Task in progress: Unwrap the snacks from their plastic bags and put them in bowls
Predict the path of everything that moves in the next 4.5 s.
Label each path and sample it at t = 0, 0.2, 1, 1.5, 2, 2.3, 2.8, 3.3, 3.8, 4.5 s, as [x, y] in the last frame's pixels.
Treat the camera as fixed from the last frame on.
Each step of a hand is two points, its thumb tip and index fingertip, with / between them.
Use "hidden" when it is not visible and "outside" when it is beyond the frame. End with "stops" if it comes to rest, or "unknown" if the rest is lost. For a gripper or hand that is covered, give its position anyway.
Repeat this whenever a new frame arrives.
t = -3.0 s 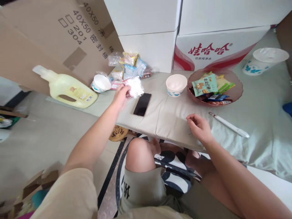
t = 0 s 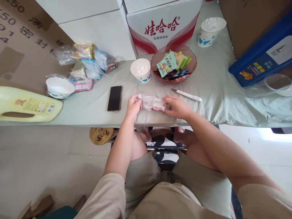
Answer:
red and white snack packet: [155, 105] [157, 104] [159, 101] [160, 106] [161, 106] [161, 110] [194, 83] [184, 65] [187, 61] [187, 61]
clear plastic bag: [151, 103] [151, 103] [158, 102] [160, 112] [165, 113] [161, 111] [157, 106] [159, 106] [158, 105] [163, 107]
left hand: [142, 101]/[140, 99] [139, 102]/[137, 100] [145, 103]/[145, 104] [145, 123]/[143, 125] [155, 111]/[156, 107] [151, 102]/[150, 104] [141, 97]/[141, 100] [143, 97]/[144, 100] [147, 103]/[146, 91] [154, 119]/[163, 115]
right hand: [165, 110]/[162, 107] [171, 105]/[163, 100] [168, 105]/[164, 100] [173, 116]/[173, 116] [173, 107]/[170, 97] [164, 114]/[158, 105] [187, 89]/[186, 82] [188, 65]/[182, 61] [174, 122]/[167, 113] [182, 119]/[178, 118]

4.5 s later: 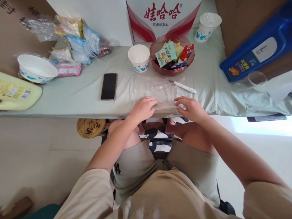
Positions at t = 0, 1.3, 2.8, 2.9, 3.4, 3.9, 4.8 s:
clear plastic bag: [161, 96] [161, 99] [166, 103] [167, 103] [172, 106] [168, 87] [166, 103]
left hand: [152, 109]/[160, 105] [141, 94]/[140, 97] [145, 103]/[146, 96] [145, 104]/[147, 96] [152, 101]/[160, 94] [158, 88]/[159, 88] [159, 97]/[157, 98]
right hand: [178, 108]/[174, 108] [184, 102]/[185, 97] [189, 104]/[185, 101] [189, 105]/[185, 102] [181, 111]/[181, 102] [168, 97]/[167, 96] [184, 87]/[181, 81]

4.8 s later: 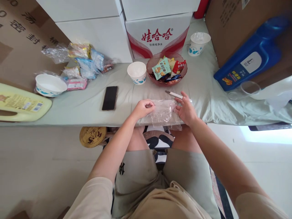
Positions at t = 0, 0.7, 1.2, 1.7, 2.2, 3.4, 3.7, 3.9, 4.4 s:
clear plastic bag: [163, 113] [157, 104] [157, 111] [166, 98] [169, 98] [137, 74] hidden hidden hidden
left hand: [155, 108]/[154, 108] [153, 107]/[153, 104] [146, 106]/[146, 104] [161, 103]/[158, 101] [169, 94]/[167, 97] [139, 77]/[140, 74] [98, 71]/[95, 70] [93, 73]/[86, 72] [92, 73]/[89, 72]
right hand: [179, 98]/[176, 92] [164, 106]/[165, 107] [170, 106]/[170, 109] [172, 104]/[175, 103] [177, 98]/[180, 94] [171, 104]/[169, 106] [171, 107]/[171, 108] [171, 108]/[171, 109] [167, 108]/[169, 110]

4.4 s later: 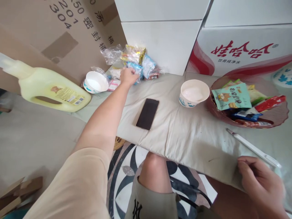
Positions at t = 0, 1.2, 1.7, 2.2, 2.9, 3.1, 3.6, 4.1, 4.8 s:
white utility knife: [254, 149] [254, 149] [254, 149] [254, 149] [261, 154] [232, 150] [255, 167] [275, 157] [275, 157]
blue snack packets: [136, 72] [227, 154] [231, 163] [228, 150] [213, 134] [210, 131] [205, 128] [212, 148] [210, 152]
clear plastic bag: [136, 72] [230, 154] [236, 163] [232, 154] [215, 139] [212, 136] [208, 130] [218, 151] [225, 158]
left hand: [138, 76]/[135, 75] [238, 178]/[234, 142] [237, 164]/[242, 133] [230, 153]/[213, 132] [217, 148]/[205, 123] [216, 147]/[202, 122] [212, 142]/[193, 121] [211, 153]/[208, 134] [186, 135]/[185, 128]
right hand: [238, 162]/[237, 163] [232, 159]/[233, 153] [240, 167]/[240, 147] [233, 164]/[227, 155] [268, 166]/[259, 161] [250, 171]/[233, 171] [266, 186]/[253, 177] [263, 173]/[260, 156] [278, 174]/[265, 158]

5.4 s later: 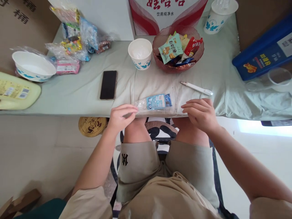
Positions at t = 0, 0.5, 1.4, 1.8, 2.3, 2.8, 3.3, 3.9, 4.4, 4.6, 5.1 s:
blue snack packets: [159, 102] [159, 102] [160, 104] [169, 105] [180, 110] [186, 43] [173, 59] [173, 58] [176, 61] stops
clear plastic bag: [157, 103] [156, 105] [159, 88] [162, 90] [165, 96] [163, 95] [166, 96] [166, 97] [162, 96] [167, 97] [164, 95]
left hand: [136, 112]/[139, 114] [145, 113]/[145, 104] [143, 83]/[143, 89] [142, 85]/[142, 89] [143, 89]/[145, 91] [145, 90]/[147, 92] [145, 91]/[147, 92] [145, 91]/[146, 93] [145, 93]/[147, 93] [146, 91]/[148, 92] [155, 117]/[160, 107]
right hand: [188, 109]/[182, 114] [177, 113]/[172, 114] [161, 102]/[165, 91] [170, 104]/[174, 98] [182, 113]/[181, 109] [188, 48]/[185, 35] [177, 61]/[173, 53] [180, 56]/[180, 56] [176, 88]/[170, 72] [184, 109]/[178, 96] [180, 118]/[174, 118]

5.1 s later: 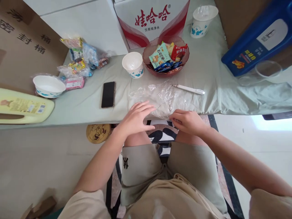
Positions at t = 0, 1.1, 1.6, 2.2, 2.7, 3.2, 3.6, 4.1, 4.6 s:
clear plastic bag: [156, 99] [158, 105] [155, 103] [163, 109] [151, 112] [162, 107] [162, 116] [161, 105] [161, 101]
left hand: [149, 120]/[153, 111] [134, 113]/[134, 114] [132, 104]/[133, 106] [143, 106]/[144, 97] [135, 87]/[133, 78] [155, 103]/[156, 99] [148, 101]/[149, 107] [150, 97]/[147, 98] [157, 103]/[156, 101]
right hand: [173, 120]/[169, 120] [185, 102]/[186, 105] [179, 105]/[179, 97] [185, 119]/[180, 103] [154, 115]/[159, 116] [165, 103]/[164, 98] [172, 108]/[172, 111] [167, 102]/[172, 84] [164, 103]/[163, 103]

